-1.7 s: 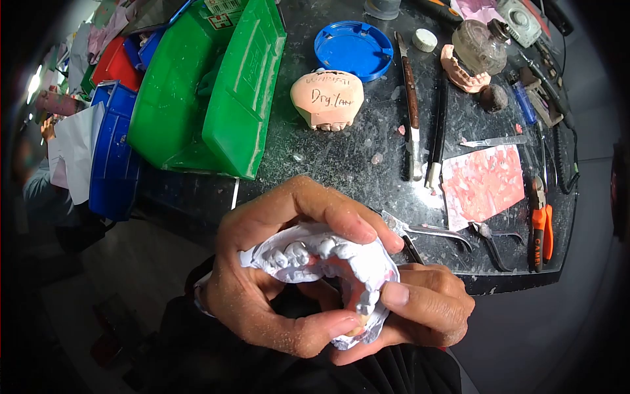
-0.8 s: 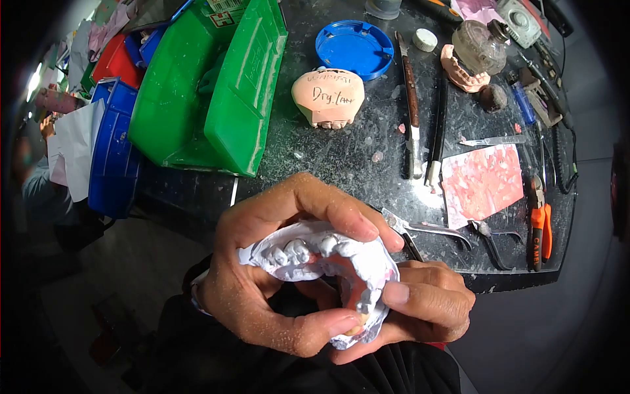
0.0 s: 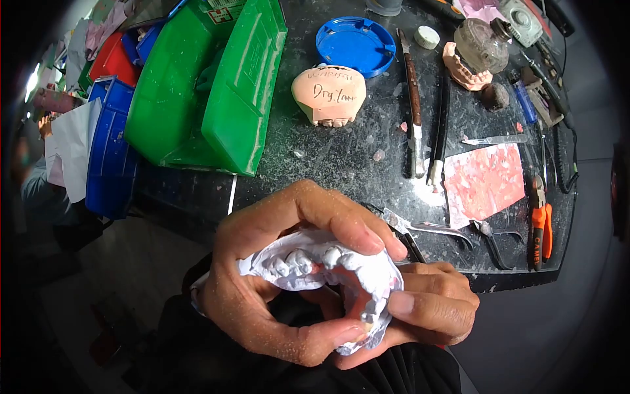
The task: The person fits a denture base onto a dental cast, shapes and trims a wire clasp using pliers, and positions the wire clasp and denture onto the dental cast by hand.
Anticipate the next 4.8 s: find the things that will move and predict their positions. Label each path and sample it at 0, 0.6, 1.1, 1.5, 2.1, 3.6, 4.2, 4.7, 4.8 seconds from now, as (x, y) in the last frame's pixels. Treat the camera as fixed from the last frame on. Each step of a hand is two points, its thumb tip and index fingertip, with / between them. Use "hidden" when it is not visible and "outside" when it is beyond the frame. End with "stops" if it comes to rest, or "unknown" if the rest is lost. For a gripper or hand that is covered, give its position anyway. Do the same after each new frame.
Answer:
white dental cast with pink denture base: (346, 270) (336, 246) (326, 232) (333, 177) (323, 173) stops
thin bent wire clasp: hidden (373, 267) (369, 250) (444, 288) (433, 349) (382, 358) (399, 379) (397, 387) (399, 387)
silver steel pliers: (419, 228) (419, 228) (419, 228) (419, 228) (419, 228) (404, 357) (417, 364) (417, 372) (419, 371)
left hand: (336, 332)/(356, 248) (348, 298)/(344, 214) (340, 249)/(341, 212) (324, 175)/(322, 146) (422, 344)/(427, 343) (350, 381)/(341, 370) outside/(357, 392) outside outside
right hand: (335, 349)/(370, 301) (359, 311)/(393, 245) (379, 256)/(382, 247) (479, 278)/(457, 266) (455, 348)/(441, 343) (376, 354)/(396, 324) (385, 360)/(411, 319) (386, 365)/(414, 322) (390, 362)/(418, 321)

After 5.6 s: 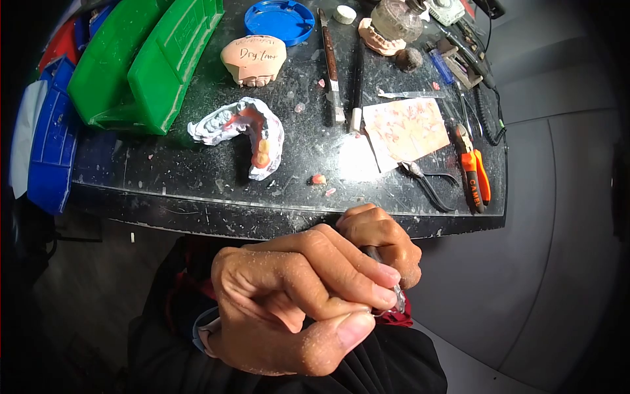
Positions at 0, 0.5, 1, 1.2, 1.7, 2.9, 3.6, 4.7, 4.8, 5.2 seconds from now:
white dental cast with pink denture base: (247, 122) (247, 122) (247, 122) (247, 122) (247, 122) (247, 122) (247, 122) (269, 141) (270, 140) (282, 184)
thin bent wire clasp: (380, 314) (378, 313) (377, 313) (379, 311) (381, 304) (358, 297) (349, 245) (331, 182) (329, 178) hidden
silver steel pliers: (398, 294) (396, 298) (401, 297) (400, 295) (398, 286) (380, 280) (426, 162) (412, 128) stops
left hand: (351, 323)/(342, 334) (356, 319)/(342, 330) (364, 317)/(345, 328) (365, 315)/(347, 326) (372, 311)/(347, 319) (359, 301)/(351, 312) (346, 256)/(335, 264) (242, 140)/(264, 104) (243, 148)/(259, 111) (293, 210)/(285, 140)
right hand: (366, 296)/(367, 262) (370, 301)/(357, 269) (371, 303)/(360, 268) (376, 300)/(356, 266) (368, 296)/(364, 263) (344, 290)/(351, 266) (419, 175)/(430, 167) (342, 187)/(349, 167) (331, 177)/(342, 153) (308, 178)/(331, 155)

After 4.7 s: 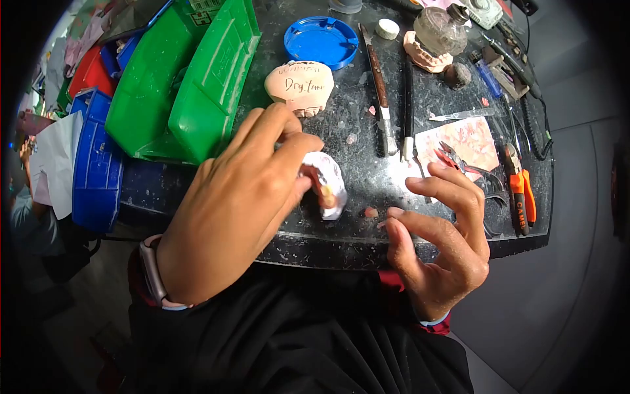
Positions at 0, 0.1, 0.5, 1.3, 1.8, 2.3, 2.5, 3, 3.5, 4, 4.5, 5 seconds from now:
white dental cast with pink denture base: (321, 177) (323, 176) (335, 228) (364, 236) (363, 226) (362, 233) (359, 234) (360, 238) (366, 244) (368, 250) stops
thin bent wire clasp: (382, 224) (381, 222) hidden hidden hidden hidden hidden hidden hidden (373, 267) stops
left hand: (295, 180)/(315, 145) (296, 189)/(310, 154) (344, 255)/(338, 196) (355, 272)/(362, 259) (346, 250)/(342, 225) (356, 272)/(345, 238) (356, 269)/(342, 238) (355, 281)/(346, 246) (361, 282)/(350, 255) (366, 288)/(354, 260) (366, 285)/(348, 263) (363, 291)/(353, 263)
right hand: (393, 226)/(400, 211) (382, 217)/(393, 199) (360, 230)/(383, 212) (362, 307)/(365, 247) (383, 265)/(392, 239) (375, 249)/(391, 226) (381, 257)/(388, 228) (373, 269)/(366, 242) (366, 264)/(389, 230) (369, 273)/(385, 257) (372, 280)/(389, 254) (375, 272)/(390, 247)

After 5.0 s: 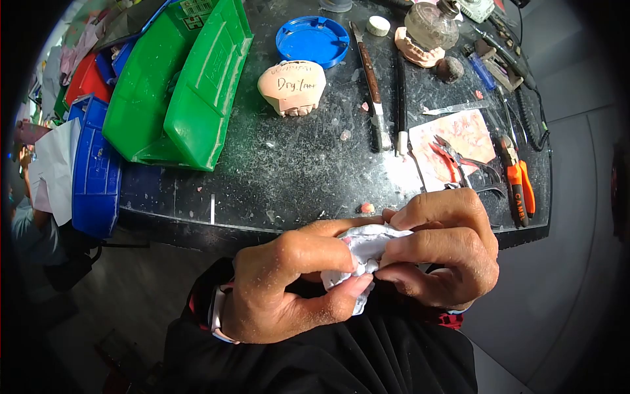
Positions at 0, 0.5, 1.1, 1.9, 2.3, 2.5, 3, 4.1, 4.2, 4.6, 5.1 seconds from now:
white dental cast with pink denture base: (364, 246) (359, 253) (371, 261) (370, 265) (369, 267) (371, 268) (363, 259) (343, 263) (342, 263) (342, 263) (319, 282)
thin bent wire clasp: (371, 261) (357, 270) hidden hidden hidden hidden (373, 266) hidden hidden hidden (330, 279)
left hand: (361, 285)/(350, 257) (357, 292)/(341, 259) (361, 303)/(360, 281) (365, 320)/(346, 284) (366, 324)/(347, 282) (361, 324)/(342, 279) (355, 304)/(324, 252) (330, 305)/(320, 270) (330, 306)/(320, 270) (328, 305)/(323, 277) (308, 319)/(294, 271)
right hand: (373, 266)/(385, 239) (368, 276)/(373, 262) (368, 285)/(381, 279) (371, 288)/(372, 286) (372, 290)/(374, 289) (371, 287)/(374, 287) (371, 292)/(391, 263) (344, 308)/(351, 273) (343, 308)/(348, 274) (341, 309)/(348, 274) (340, 334)/(347, 292)

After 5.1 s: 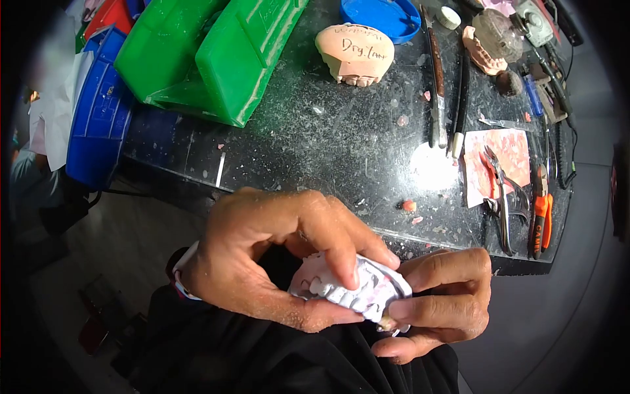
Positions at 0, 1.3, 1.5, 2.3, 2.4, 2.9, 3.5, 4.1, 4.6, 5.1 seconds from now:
white dental cast with pink denture base: (359, 288) (349, 293) (346, 297) (409, 297) (406, 306) (403, 307) (408, 308) (410, 310) (408, 303) (394, 289)
thin bent wire clasp: (373, 286) (379, 301) (369, 322) hidden hidden hidden hidden hidden hidden (433, 313)
left hand: (337, 327)/(340, 275) (326, 324)/(351, 285) (328, 330)/(356, 293) (377, 392)/(399, 211) outside/(399, 235) (367, 388)/(381, 238) outside/(388, 187) outside/(377, 168) outside/(369, 149) (416, 338)/(336, 308)
right hand: (365, 344)/(393, 306) (350, 357)/(379, 318) (346, 360)/(385, 327) (382, 350)/(440, 339) (394, 360)/(447, 333) (378, 346)/(444, 337) (383, 359)/(433, 330) (378, 353)/(420, 346) (378, 362)/(415, 345) (392, 370)/(467, 308)

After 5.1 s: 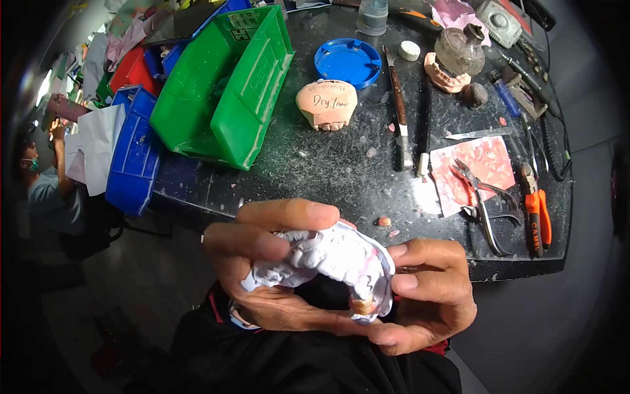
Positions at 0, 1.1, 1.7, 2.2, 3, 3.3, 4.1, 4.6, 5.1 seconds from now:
white dental cast with pink denture base: (333, 260) (355, 265) (372, 266) (370, 261) (369, 254) (371, 255) (380, 266) (386, 313) (384, 313)
thin bent wire clasp: (371, 284) (372, 272) (382, 277) (372, 273) (367, 263) (371, 261) (379, 280) hidden hidden
left hand: (379, 320)/(272, 245) (349, 316)/(320, 247) (356, 302)/(369, 278) (357, 298)/(363, 274) (354, 282)/(350, 257) (359, 281)/(353, 255) (361, 292)/(365, 283) (371, 317)/(370, 332) (370, 305)/(362, 325)
right hand: (349, 339)/(396, 277) (362, 297)/(389, 268) (368, 301)/(391, 273) (371, 289)/(379, 273) (381, 278)/(408, 243) (382, 279)/(407, 243) (385, 299)/(416, 262) (405, 318)/(430, 298) (406, 318)/(423, 295)

